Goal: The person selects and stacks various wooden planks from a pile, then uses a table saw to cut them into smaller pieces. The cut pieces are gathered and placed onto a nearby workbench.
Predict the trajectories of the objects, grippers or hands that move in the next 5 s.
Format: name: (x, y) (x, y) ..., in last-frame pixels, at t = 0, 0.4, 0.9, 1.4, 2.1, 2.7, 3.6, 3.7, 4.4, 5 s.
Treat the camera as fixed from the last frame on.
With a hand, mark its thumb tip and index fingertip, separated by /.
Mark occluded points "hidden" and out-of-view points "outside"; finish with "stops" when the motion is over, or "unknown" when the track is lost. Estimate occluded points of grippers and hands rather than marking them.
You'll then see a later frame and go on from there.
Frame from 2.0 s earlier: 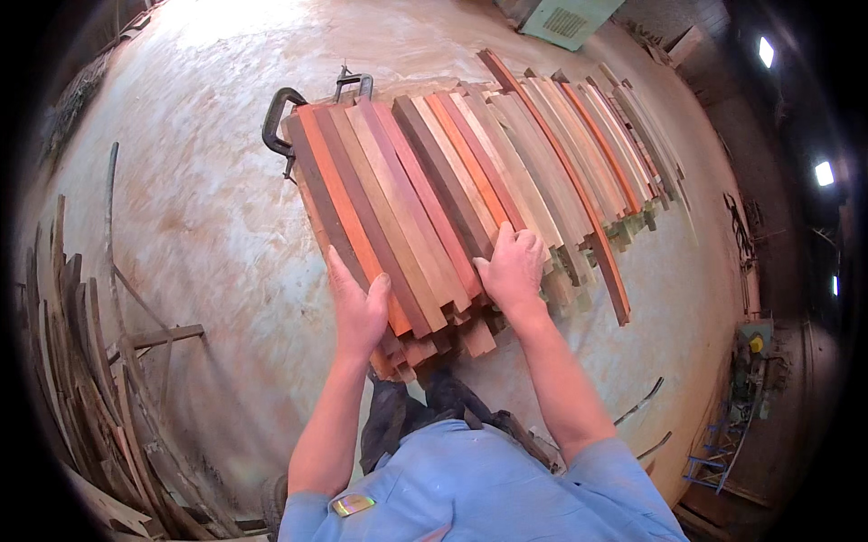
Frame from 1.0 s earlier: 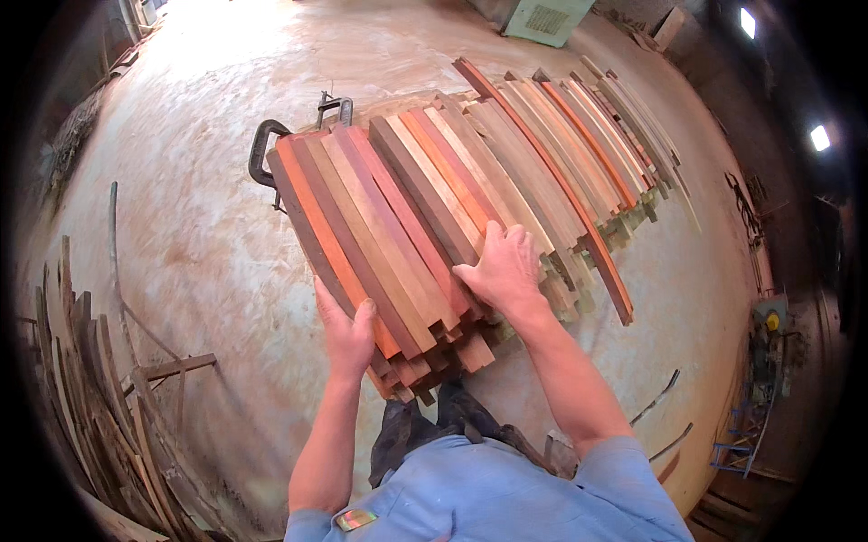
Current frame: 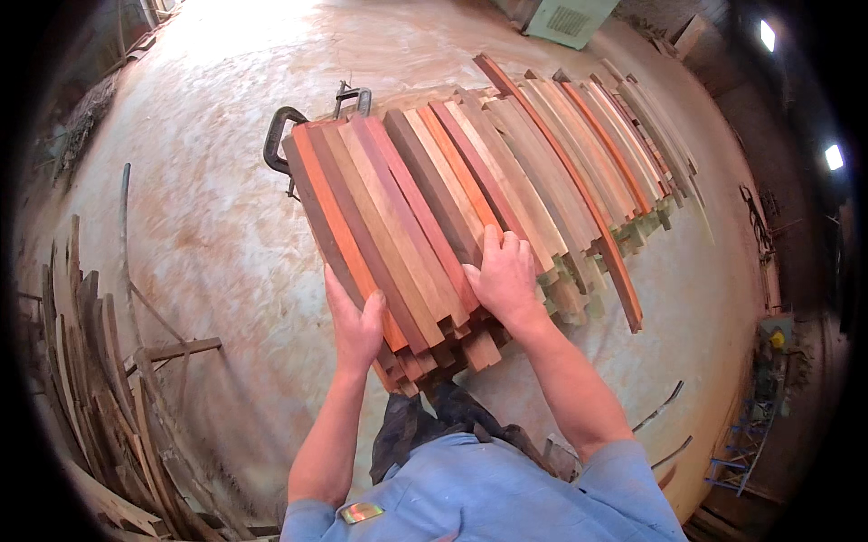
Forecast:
bunch of multicolored wood strips: (396, 225) (395, 224) (399, 225) (388, 228) (393, 231) (399, 231) (399, 204) (398, 203) (387, 218) (368, 243)
left hand: (370, 295)/(330, 260) (371, 293)/(328, 260) (362, 295)/(325, 260) (350, 285)/(317, 252) (362, 283)/(321, 246) (349, 276)/(321, 248) (345, 257)/(325, 239) (349, 256)/(325, 236) (312, 279)/(300, 215) (272, 278)/(289, 223)
right hand: (468, 267)/(494, 228) (463, 260)/(493, 224) (447, 263)/(470, 231) (440, 223)/(469, 203) (463, 214)/(482, 200) (482, 201)/(487, 194) (494, 189)/(485, 180) (492, 189)/(483, 179) (472, 269)/(482, 237) (409, 324)/(438, 293)

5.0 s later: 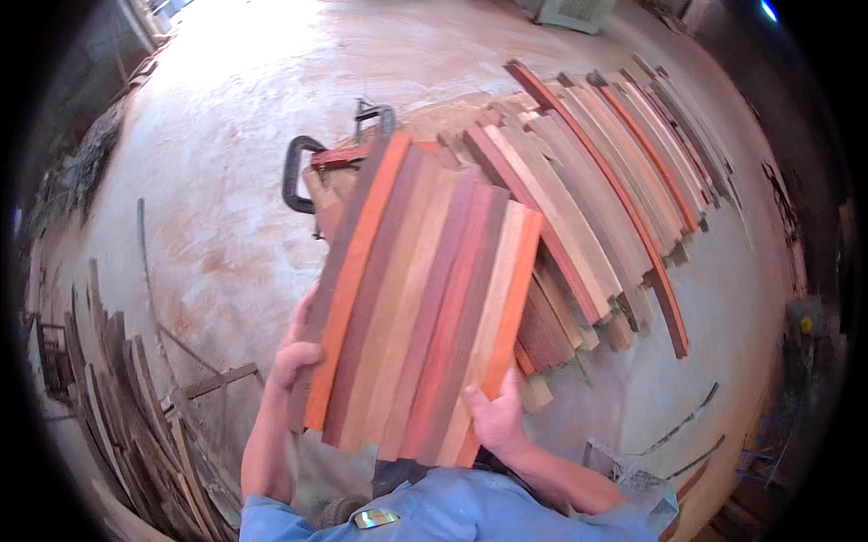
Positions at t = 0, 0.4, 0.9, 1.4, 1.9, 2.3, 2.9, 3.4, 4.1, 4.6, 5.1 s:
bunch of multicolored wood strips: (414, 305) (411, 301) (408, 297) (406, 299) (409, 299) (412, 298) (412, 289) (401, 278) (419, 281) (418, 272) (418, 258)
small bunch of red and pale wood strips: (549, 224) (549, 224) (549, 224) (556, 200) (532, 347) (507, 345) (503, 350) (486, 350) (488, 354) (464, 336) (477, 317)
pair of tan wood strips: (580, 206) (580, 206) (580, 206) (580, 206) (580, 206) (580, 206) (580, 206) (580, 206) (580, 206) (580, 206) (553, 196)
left hand: (313, 358)/(322, 285) (312, 340)/(324, 276) (314, 337)/(328, 275) (313, 333)/(324, 276) unknown
right hand: (464, 386)/(491, 346) (453, 384)/(482, 359) (537, 282)/(567, 258) (571, 291)/(599, 276) (500, 392)/(547, 370) (487, 378)/(508, 363) (485, 386)/(497, 376) (469, 385)/(476, 377) (475, 366)/(497, 340) (517, 348)/(531, 336) (571, 269)/(597, 253)

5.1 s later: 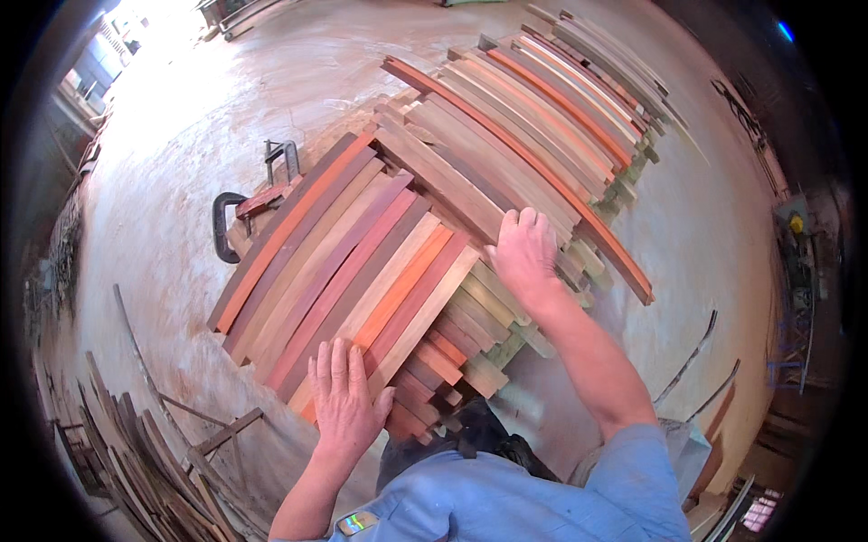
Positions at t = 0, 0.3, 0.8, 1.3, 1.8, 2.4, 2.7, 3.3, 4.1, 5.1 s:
small bunch of red and pale wood strips: (404, 318) (406, 311) (409, 303) (409, 303) (409, 303) (409, 303) (409, 303) (409, 303) (409, 303) (416, 334)
pair of tan wood strips: (450, 180) (448, 176) (458, 187) (449, 181) (441, 176) (427, 166) (430, 164) (424, 156) (425, 365) (442, 343)
left hand: (386, 393)/(356, 348) (384, 388)/(357, 349) (381, 383)/(358, 350) (383, 383)/(359, 349) (385, 382)/(361, 348) (384, 381)/(362, 347) (388, 382)/(362, 348) (385, 384)/(361, 348) (249, 415)/(243, 394) (281, 219)/(274, 225)
right hand: (492, 246)/(514, 223) (498, 248)/(514, 227) (505, 265)/(521, 245) (503, 251)/(514, 235) (494, 240)/(507, 226) (484, 234)/(488, 214) (490, 220)/(491, 203) (451, 198)/(466, 176) (531, 311)/(497, 289) (439, 381)/(437, 374)

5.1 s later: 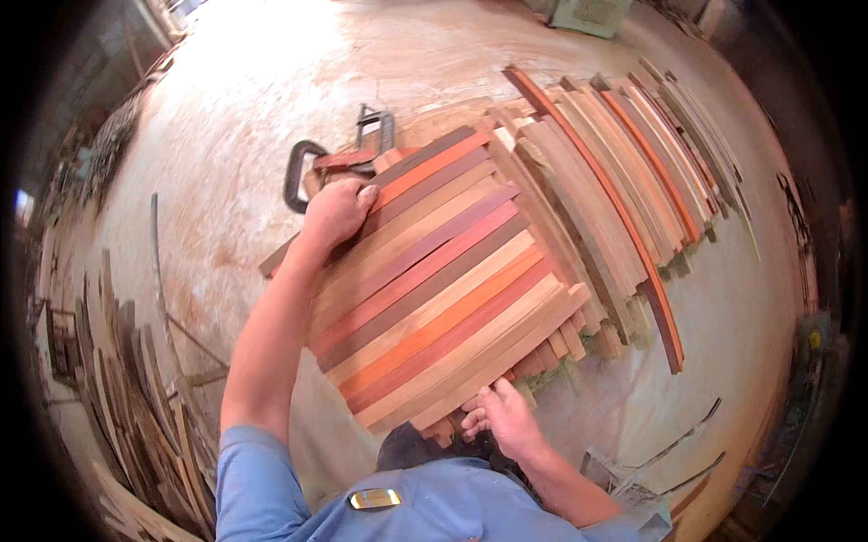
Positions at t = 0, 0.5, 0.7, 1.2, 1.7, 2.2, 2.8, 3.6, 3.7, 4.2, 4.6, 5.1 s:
bunch of multicolored wood strips: (414, 264) (423, 261) (431, 255) (413, 246) (413, 246) (413, 246) (413, 246) (413, 246) (408, 243) (412, 243) stops
small bunch of red and pale wood strips: (464, 339) (456, 344) (454, 342) (446, 328) (446, 328) (446, 328) (446, 328) (446, 328) (443, 325) (456, 324) stops
pair of tan wood strips: (491, 355) (483, 361) (480, 357) (472, 351) (472, 351) (472, 351) (472, 351) (466, 355) (466, 355) (473, 355) stops
dark brown wood strip: (576, 210) (576, 210) (576, 210) (576, 210) (595, 237) (480, 408) (489, 372) stops
left hand: (370, 187)/(357, 190) (384, 180)/(363, 185) (391, 168)/(372, 171) (403, 245)/(396, 212) (398, 408)/(376, 378) (315, 424)/(330, 409) (334, 415)/(347, 395) (293, 341)/(297, 319) (295, 343)/(298, 321) (296, 338)/(307, 319) (275, 292)/(287, 279) (282, 290)/(297, 276)
right hand: (480, 391)/(475, 383) (458, 397)/(468, 377) (450, 396)/(460, 382) (604, 322)/(632, 298) (627, 315)/(633, 299) (597, 376)/(592, 361) (557, 347)/(573, 300) (576, 314)/(574, 271) (578, 312)/(573, 271) (595, 295)/(580, 264) (581, 282)/(569, 256) (581, 284)/(572, 258)

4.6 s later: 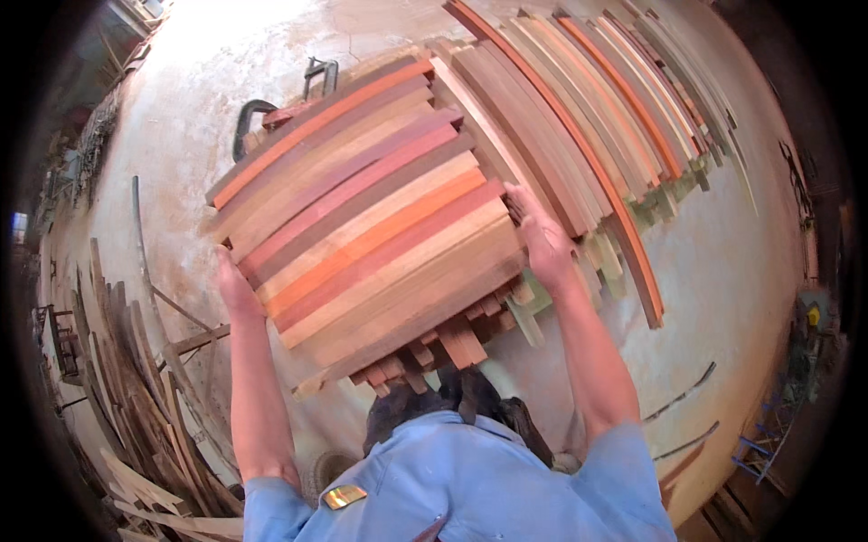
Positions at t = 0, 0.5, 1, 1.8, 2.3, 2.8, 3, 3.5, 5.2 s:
dark brown wood strip: (423, 322) (422, 320) (430, 309) (430, 309) (430, 309) (430, 309) (430, 309) (430, 309) (415, 304)
reddish-brown wood strip: (526, 138) (526, 138) (526, 138) (540, 137) (536, 137) (429, 268) (439, 367) (444, 333) (423, 324)
left hand: (217, 246)/(232, 233) (224, 243)/(242, 229) (208, 234)/(207, 230) (393, 345)/(402, 311) (394, 344)/(401, 311) (325, 378)/(258, 362) (363, 406)/(334, 377) (355, 387)/(341, 367) (330, 143)/(312, 111)
right hand: (523, 213)/(513, 185) (525, 216)/(518, 188) (567, 235)/(592, 214) (561, 226)/(573, 223) (566, 206)/(571, 208) (581, 298)/(577, 277) (550, 318)/(542, 301) (527, 298)/(534, 279) (412, 330)/(408, 362)

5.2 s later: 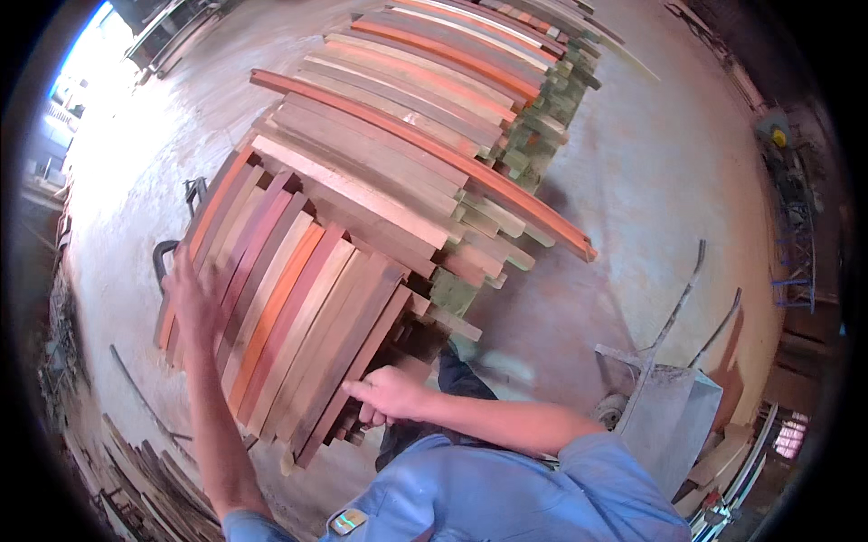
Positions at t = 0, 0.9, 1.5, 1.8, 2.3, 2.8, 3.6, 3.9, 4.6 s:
pair of tan wood strips: (330, 347) (307, 359) (307, 359) (307, 359) hidden hidden hidden hidden hidden
dark brown wood strip: (346, 356) (322, 367) (322, 367) (322, 367) hidden hidden hidden hidden hidden
reddish-brown wood strip: (355, 373) (337, 375) (337, 375) (337, 375) hidden hidden hidden hidden hidden
left hand: (211, 263)/(187, 245) (435, 479)/(401, 473) (469, 502)/(448, 504) (505, 503)/(494, 506) (536, 528)/(532, 529) outside outside outside outside
right hand: (345, 383)/(363, 409) (453, 459)/(454, 451) (423, 485)/(434, 481) (447, 498)/(459, 489) outside outside outside outside outside

